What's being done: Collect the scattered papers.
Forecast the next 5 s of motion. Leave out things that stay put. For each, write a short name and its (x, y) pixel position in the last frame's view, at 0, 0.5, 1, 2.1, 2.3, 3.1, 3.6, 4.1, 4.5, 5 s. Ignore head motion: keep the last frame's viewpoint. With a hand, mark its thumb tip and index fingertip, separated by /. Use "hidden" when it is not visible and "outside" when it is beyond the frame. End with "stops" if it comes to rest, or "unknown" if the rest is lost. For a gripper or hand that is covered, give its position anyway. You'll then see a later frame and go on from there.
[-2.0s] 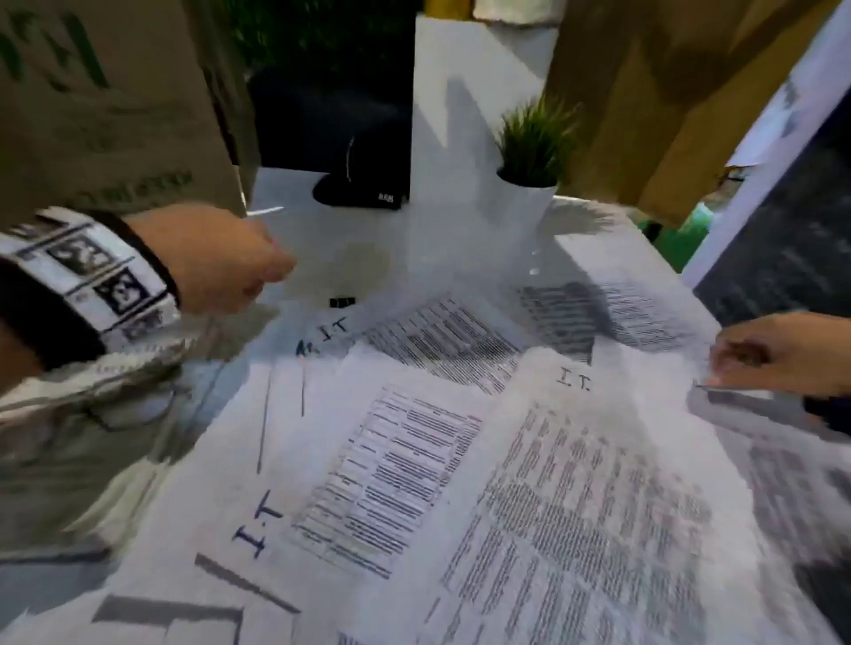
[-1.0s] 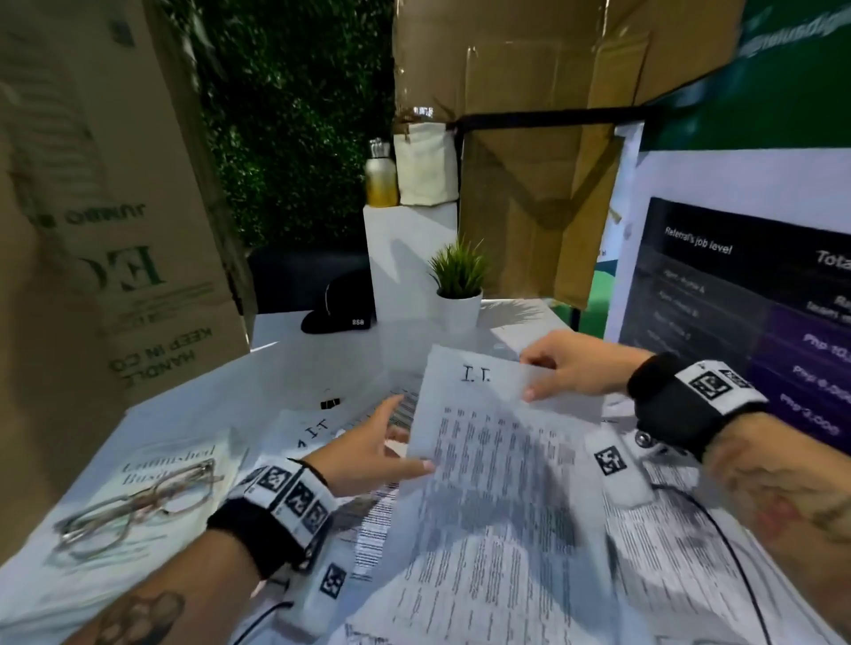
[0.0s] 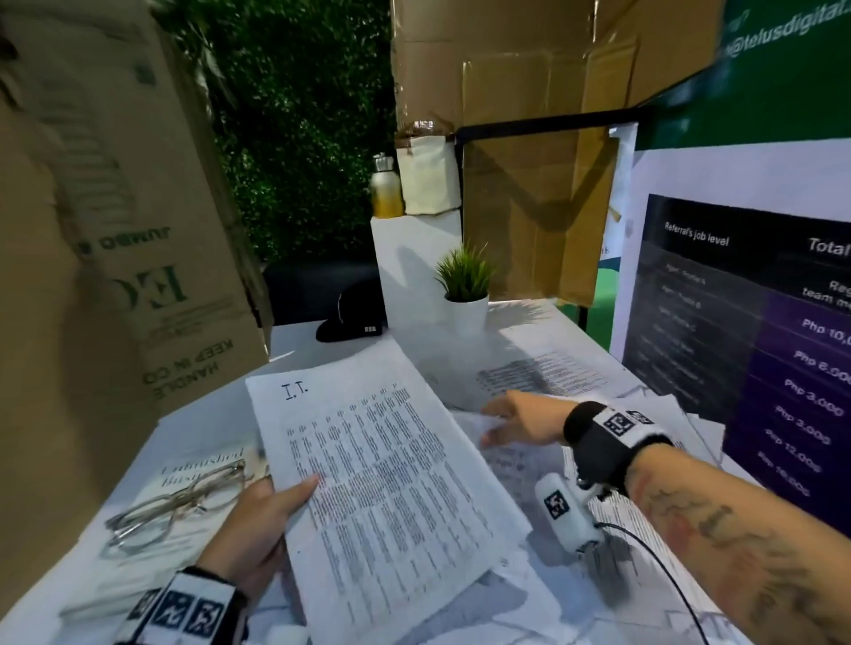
printed paper stack with top sheet marked I.T.: (379, 492) (431, 473) (452, 498) (460, 498) (465, 483) (472, 466) (522, 421) (504, 482) (475, 436) (409, 418)
printed paper sheet: (638, 545) (638, 545) (651, 527) (673, 487) (677, 394) (665, 446) hidden hidden hidden hidden
left hand: (317, 481)/(328, 470) (359, 462)/(363, 441) (386, 470)/(382, 444) (380, 471)/(389, 462) (381, 461)/(393, 446) (372, 449)/(395, 438) (399, 397)/(426, 382) (405, 448)/(411, 435) (392, 421)/(314, 353) (353, 442)/(356, 449)
right hand: (479, 444)/(476, 433) (521, 443)/(501, 463) (695, 522)/(710, 498) (720, 450)/(716, 436) (757, 380)/(743, 376) (701, 454)/(699, 468) (667, 471)/(652, 478) (598, 460)/(567, 478) (553, 427)/(550, 414) (530, 384)/(525, 414)

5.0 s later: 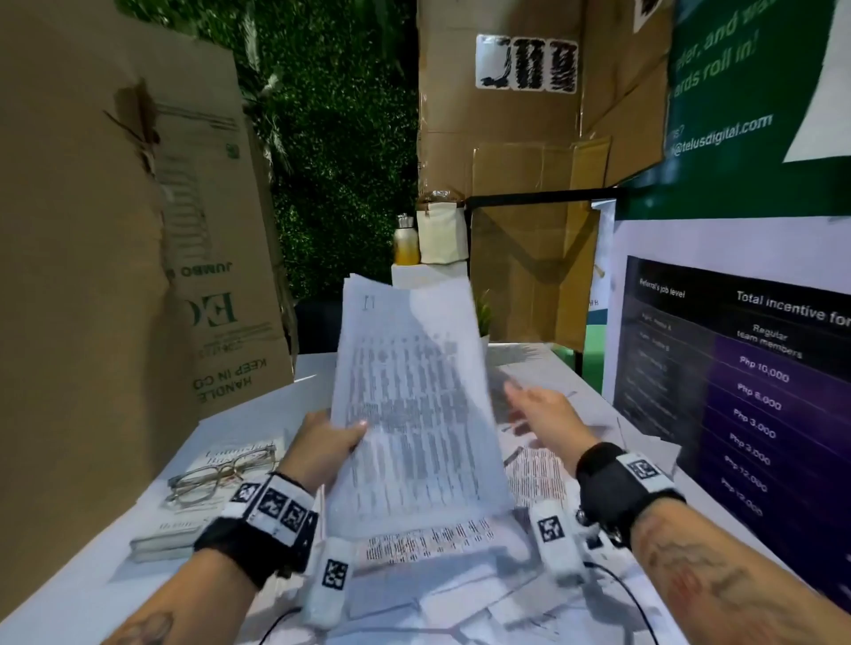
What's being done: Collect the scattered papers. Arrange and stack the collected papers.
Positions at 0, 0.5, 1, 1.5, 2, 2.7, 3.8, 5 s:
printed paper stack with top sheet marked I.T.: (412, 406) (380, 502) (369, 418) (353, 410) (366, 416) (424, 400) (405, 441) (403, 446)
printed paper sheet: hidden (453, 443) (452, 371) hidden hidden hidden hidden hidden
printed paper sheet: hidden hidden (430, 534) (430, 534) (477, 489) hidden hidden hidden
printed paper sheet: hidden hidden hidden hidden hidden (546, 509) (537, 491) (529, 436)
left hand: (369, 419)/(370, 425) (337, 499)/(339, 499) (326, 441)/(341, 433) (317, 421)/(316, 416) (315, 424)/(324, 420) (365, 401)/(363, 364) (357, 431)/(363, 449) (351, 441)/(358, 443)
right hand: (505, 384)/(503, 412) (487, 446)/(499, 429) (493, 415)/(495, 409) (484, 423)/(486, 464) (484, 442)/(490, 448) (465, 423)/(472, 415) (562, 428)/(575, 438) (561, 411)/(569, 417)

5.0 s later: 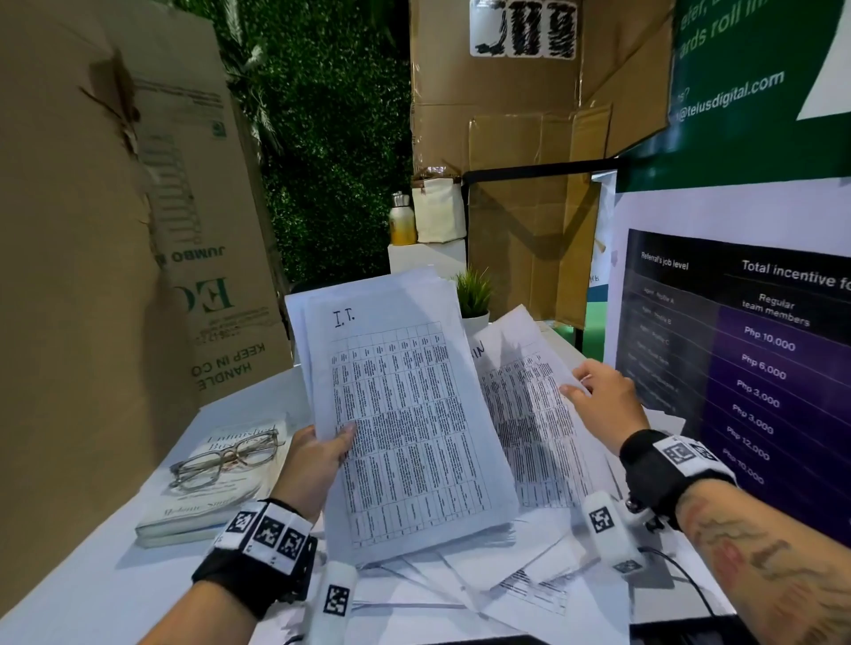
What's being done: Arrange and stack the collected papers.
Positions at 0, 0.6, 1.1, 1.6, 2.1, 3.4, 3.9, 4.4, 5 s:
printed paper stack with top sheet marked I.T.: (406, 426) (411, 427) (414, 400) (383, 421) (389, 414) (411, 412) (391, 431) (398, 416) (394, 449)
printed paper sheet: (532, 412) (536, 460) (501, 342) hidden hidden hidden hidden hidden hidden
printed paper sheet: hidden hidden hidden (515, 445) (500, 390) hidden hidden hidden hidden
printed paper sheet: hidden hidden hidden hidden hidden (539, 476) (527, 488) (539, 421) hidden
left hand: (353, 422)/(360, 424) (356, 425)/(359, 423) (360, 413)/(370, 407) (337, 422)/(340, 417) (336, 426)/(328, 416) (361, 401)/(360, 424) (344, 427)/(347, 434) (342, 416)/(353, 410) (342, 435)/(351, 427)
right hand: (564, 386)/(572, 392) (559, 443)/(586, 418) (525, 360)/(519, 355) (517, 456)/(543, 428) (515, 414)/(511, 414) (479, 364)/(468, 391) (562, 470)/(581, 446) (555, 370)/(558, 380) (526, 417)/(545, 409)

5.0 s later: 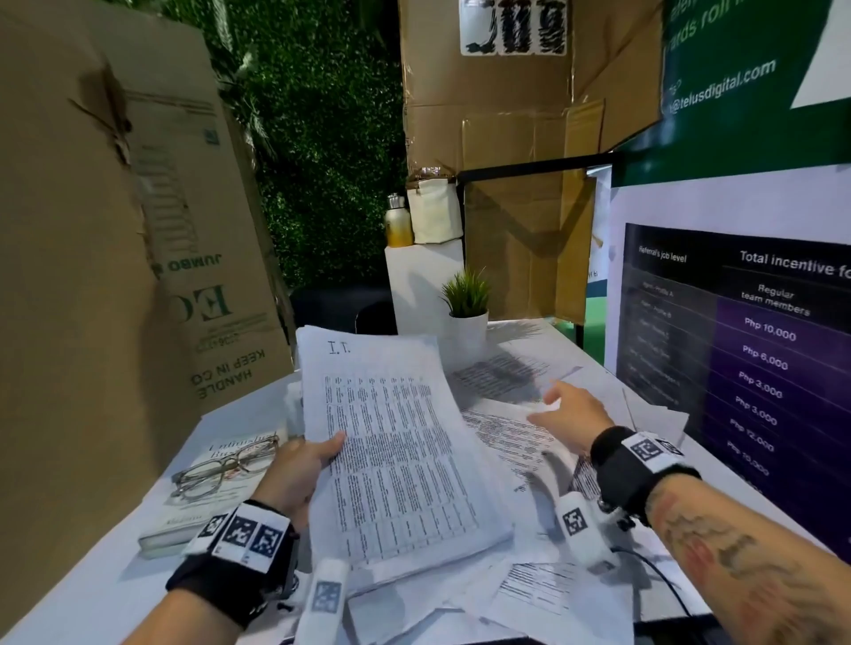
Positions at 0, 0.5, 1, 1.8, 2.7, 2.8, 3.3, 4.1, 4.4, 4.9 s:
printed paper stack with top sheet marked I.T.: (395, 452) (397, 459) (387, 440) (397, 463) (401, 367) (418, 353) (424, 427) (417, 450) (412, 438) (393, 411)
printed paper sheet: (512, 446) (509, 459) (492, 443) hidden hidden hidden hidden hidden hidden hidden
printed paper sheet: hidden hidden hidden hidden (558, 466) (558, 466) (558, 466) (555, 474) (538, 403) (490, 373)
left hand: (342, 439)/(351, 430) (344, 453)/(338, 424) (329, 440)/(342, 439) (345, 455)/(348, 437) (346, 359)/(318, 331) (352, 360)/(289, 309) (379, 383)/(363, 366) (372, 438)/(383, 447) (364, 444)/(371, 444) (360, 408)/(362, 409)
right hand: (527, 416)/(546, 406) (489, 437)/(511, 434) (490, 434)/(493, 431) (535, 442)/(539, 432) (477, 388)/(476, 374) (471, 379)/(474, 352) (460, 383)/(456, 363) (579, 425)/(596, 404) (562, 393)/(560, 388) (472, 362)/(464, 377)

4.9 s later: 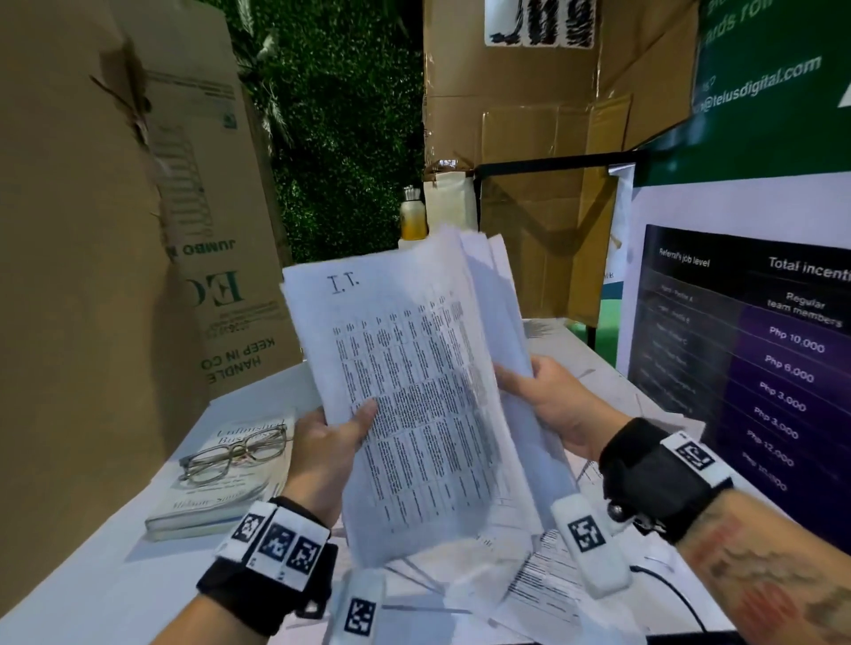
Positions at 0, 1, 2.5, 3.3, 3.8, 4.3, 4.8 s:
printed paper stack with top sheet marked I.T.: (406, 406) (397, 401) (442, 411) (419, 417) (312, 423) (290, 425) (300, 436)
left hand: (371, 402)/(374, 402) (354, 405)/(339, 414) (385, 411)/(386, 406) (367, 417)/(347, 382) (267, 414)/(266, 408) (241, 422)/(237, 419) (249, 436)/(252, 428)
right hand: (490, 360)/(479, 374) (446, 393)/(454, 366) (552, 258)/(537, 263) (466, 383)/(458, 360) (464, 412)/(444, 469) (426, 423)/(408, 455) (429, 429)/(425, 424)

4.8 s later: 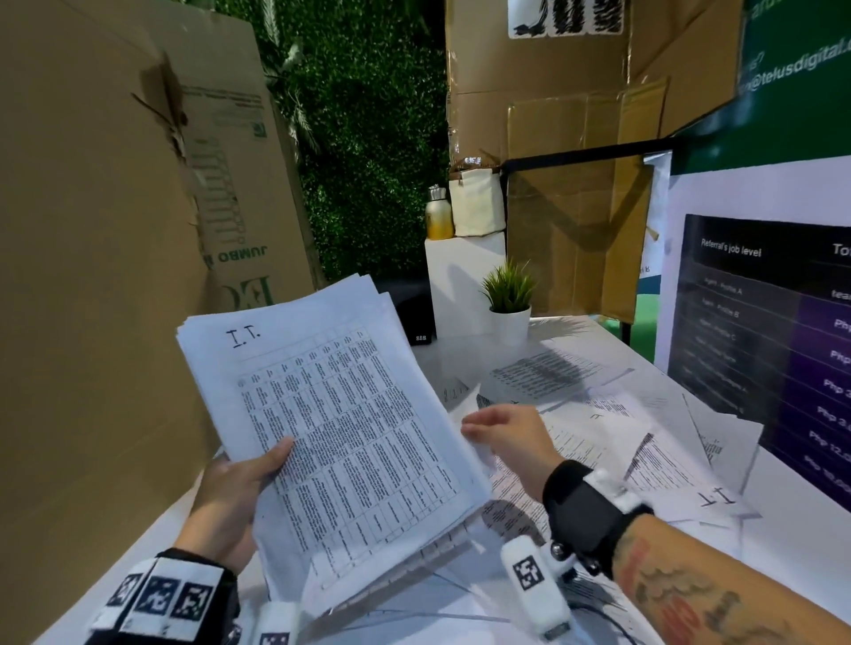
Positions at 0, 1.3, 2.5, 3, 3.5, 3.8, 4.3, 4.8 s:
printed paper stack with top sheet marked I.T.: (339, 439) (452, 456) (442, 441) (439, 438) (434, 431) (438, 433) (442, 427) (441, 407)
printed paper sheet: (592, 439) (592, 439) (592, 439) (592, 439) (584, 463) (583, 461) (582, 436) (597, 371)
left hand: (291, 440)/(293, 432) (398, 451)/(389, 443) (377, 412)/(363, 378) (405, 430)/(383, 412) (390, 441)/(382, 435) (395, 441)/(389, 435) (394, 438)/(386, 433) (400, 428)/(395, 412)
right hand: (468, 432)/(464, 427) (512, 462)/(502, 434) (503, 392)/(496, 366) (495, 424)/(490, 408) (610, 404)/(619, 408) (601, 439)/(627, 424) (596, 439)/(614, 372) (573, 355)/(576, 303)

